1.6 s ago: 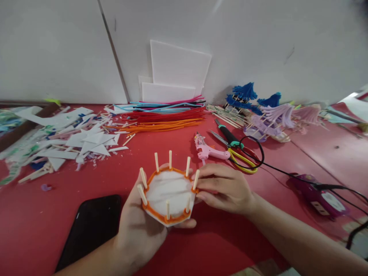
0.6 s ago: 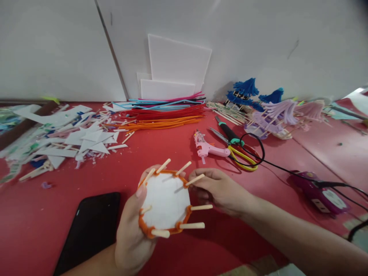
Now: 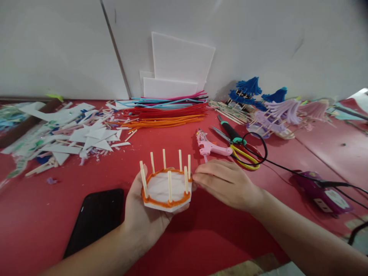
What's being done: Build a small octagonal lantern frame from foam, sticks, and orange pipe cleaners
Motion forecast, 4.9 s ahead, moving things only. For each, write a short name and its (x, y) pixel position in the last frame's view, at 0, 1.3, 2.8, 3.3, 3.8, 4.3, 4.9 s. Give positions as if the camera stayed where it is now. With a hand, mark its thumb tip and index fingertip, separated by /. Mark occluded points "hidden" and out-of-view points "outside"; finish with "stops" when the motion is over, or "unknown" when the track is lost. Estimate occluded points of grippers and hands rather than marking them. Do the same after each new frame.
octagonal foam lantern frame with sticks: (167, 189) (179, 192) (176, 165) (178, 167) (167, 175) (167, 179) (173, 191)
left hand: (152, 168)/(175, 169) (173, 164)/(195, 189) (142, 157)/(130, 126) (164, 150)/(196, 160) (155, 153)/(186, 166) (156, 154)/(190, 171) (169, 180)/(196, 178)
right hand: (200, 181)/(194, 181) (213, 184)/(209, 186) (195, 173)/(195, 172) (210, 169)/(205, 167) (198, 179)/(194, 180) (194, 194)/(196, 188) (199, 183)/(199, 188)

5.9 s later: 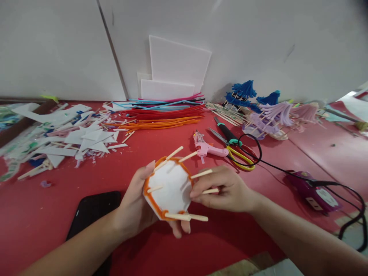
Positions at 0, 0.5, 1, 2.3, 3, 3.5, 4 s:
octagonal foam lantern frame with sticks: (168, 189) (171, 196) (168, 182) (165, 190) (167, 189) (168, 187) (162, 172)
left hand: (160, 162)/(197, 188) (164, 165)/(195, 219) (157, 160)/(188, 177) (147, 186)/(176, 170) (159, 172)/(185, 155) (160, 174)/(182, 157) (143, 152)/(174, 158)
right hand: (196, 200)/(192, 202) (201, 217)/(192, 219) (195, 195)/(192, 194) (192, 187)/(191, 188) (194, 191)/(186, 196) (194, 188)/(186, 194) (204, 159)/(196, 151)

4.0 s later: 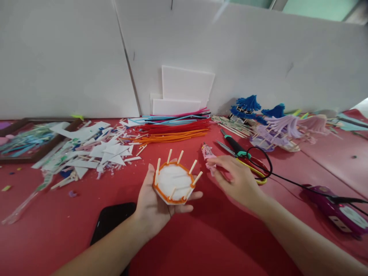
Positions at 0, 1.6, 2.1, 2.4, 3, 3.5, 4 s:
octagonal foam lantern frame with sticks: (174, 183) (183, 197) stops
pink hot glue gun: (210, 159) (239, 128) (238, 129) (236, 138) (243, 145) stops
scissors with yellow and red handles: (239, 159) (239, 159) (239, 159) (239, 159) (240, 158) (234, 161) (227, 164)
left hand: (159, 164)/(186, 170) (166, 169)/(177, 172) (164, 168)/(176, 171) (164, 168)/(176, 171) (162, 168)/(175, 170) (163, 167)/(175, 171) (175, 141)/(175, 141)
right hand: (215, 171)/(207, 164) (233, 137)/(233, 134) (236, 143)/(235, 139) (238, 147)/(237, 141) (251, 153)/(250, 152) unknown

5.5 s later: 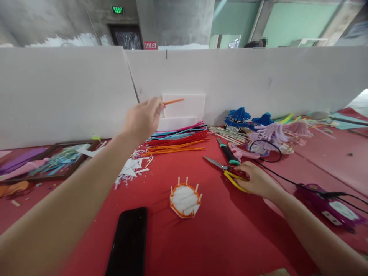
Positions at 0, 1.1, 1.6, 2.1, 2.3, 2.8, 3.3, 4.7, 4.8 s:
octagonal foam lantern frame with sticks: (185, 201) (185, 201) (183, 197) (180, 182) stops
long orange pipe cleaner: (168, 103) (239, 160) (243, 205) (196, 208) (194, 199) (179, 193) (178, 190) stops
left hand: (160, 112)/(163, 112) (161, 178)/(160, 181) (178, 204)/(174, 178) (163, 185)/(160, 173) (189, 207)/(191, 202) (173, 194)/(171, 203) (173, 195)/(173, 193) stops
right hand: (235, 179)/(232, 175) (269, 130)/(265, 142) (234, 152)/(236, 154) (209, 174)/(213, 174) (206, 177)/(211, 177) (193, 188)/(191, 188) (191, 180)/(188, 180) (191, 182)/(189, 183) (192, 182)/(189, 184)

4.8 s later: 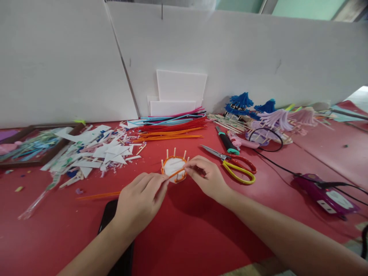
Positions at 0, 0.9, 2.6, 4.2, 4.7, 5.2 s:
octagonal foam lantern frame with sticks: (175, 169) (175, 169) (175, 169) (175, 169) (181, 160) (186, 152)
scissors with yellow and red handles: (228, 161) (228, 161) (239, 202) hidden hidden (223, 226)
long orange pipe cleaner: (170, 177) (172, 177) (119, 195) (157, 202) (157, 202) (127, 210)
left hand: (166, 182)/(167, 180) (167, 182)/(168, 179) (166, 183)/(168, 181) (164, 179)/(168, 186) (182, 168)/(173, 162) (176, 190)/(178, 193)
right hand: (186, 168)/(183, 170) (187, 170)/(184, 169) (237, 215)/(241, 228) unknown

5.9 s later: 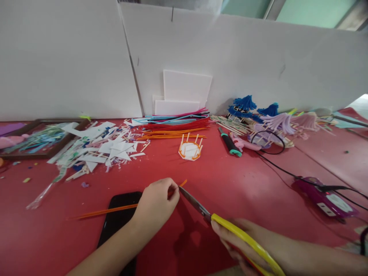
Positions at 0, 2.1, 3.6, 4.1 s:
scissors with yellow and red handles: (214, 219) (246, 185) stops
long orange pipe cleaner: (132, 206) (175, 142) (190, 196) (173, 194)
left hand: (174, 190)/(177, 194) (166, 151)/(174, 141) (183, 177)/(186, 171) (177, 185)/(177, 176)
right hand: (205, 219)/(223, 246) (243, 185)/(244, 181) (217, 215)/(213, 220) (263, 198)/(258, 193)

